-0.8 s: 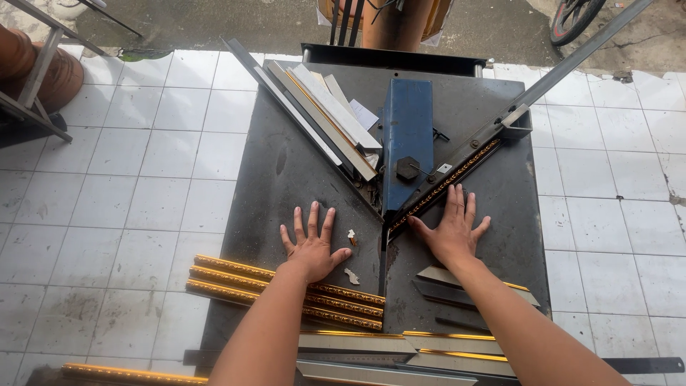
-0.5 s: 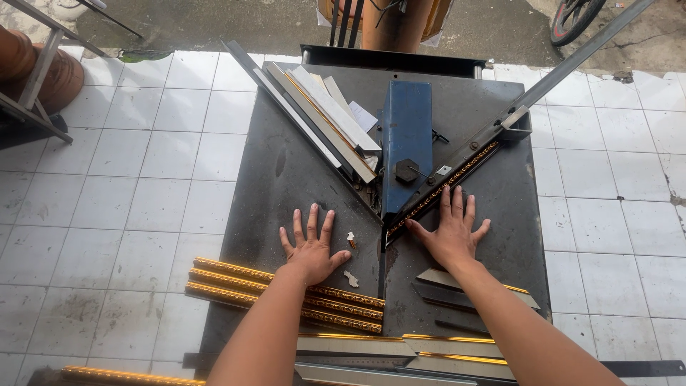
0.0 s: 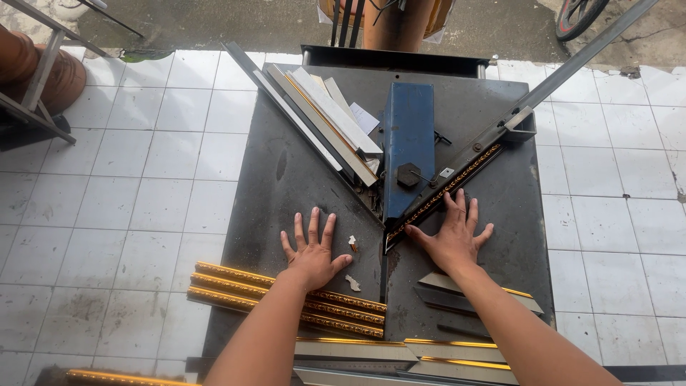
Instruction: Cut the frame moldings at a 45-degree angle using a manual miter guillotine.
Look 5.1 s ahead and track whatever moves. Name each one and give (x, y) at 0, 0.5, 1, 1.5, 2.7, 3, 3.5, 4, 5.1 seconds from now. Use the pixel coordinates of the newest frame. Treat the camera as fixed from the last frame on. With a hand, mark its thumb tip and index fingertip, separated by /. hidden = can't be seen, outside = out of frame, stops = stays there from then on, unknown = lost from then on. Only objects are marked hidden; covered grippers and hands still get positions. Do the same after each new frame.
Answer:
dark molding strip with gold pattern: (444, 192) (445, 159) (446, 189) (448, 167) (450, 186) stops
metal sliding stop block: (520, 125) (520, 125) (520, 125) (520, 125) (520, 125) (520, 125) (528, 121) (536, 116) hidden
left hand: (351, 255)/(332, 216) (355, 219)/(336, 183) (352, 251)/(333, 212) (354, 228)/(336, 190) (489, 206)/(462, 183) (514, 197)/(468, 180) (463, 202)/(458, 181) (453, 202)/(453, 177) (463, 204)/(461, 178)
right hand: (408, 227)/(446, 195) (410, 191)/(447, 163) (409, 223)/(446, 192) (410, 201)/(449, 172) (432, 239)/(445, 207) (483, 217)/(485, 233) (496, 120)/(506, 115) (510, 103)/(516, 98) (494, 121)/(494, 124)

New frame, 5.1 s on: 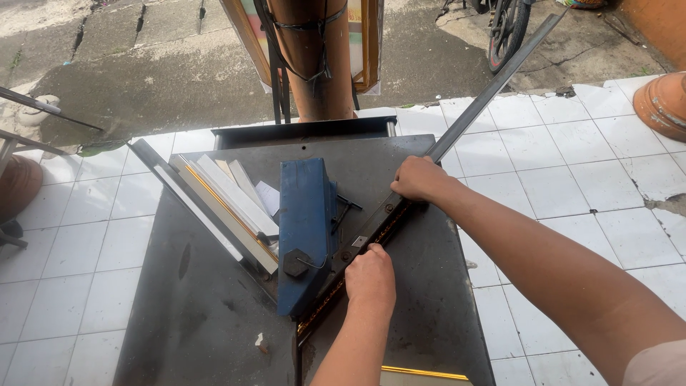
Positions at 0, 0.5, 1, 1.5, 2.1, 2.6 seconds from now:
left hand: (374, 284)/(370, 253) (377, 288)/(378, 250) (384, 280)/(389, 262) stops
right hand: (396, 186)/(400, 188) (397, 192)/(399, 175) (395, 187)/(401, 185) (389, 192)/(404, 179) (392, 192)/(405, 175) (405, 173)/(423, 169)

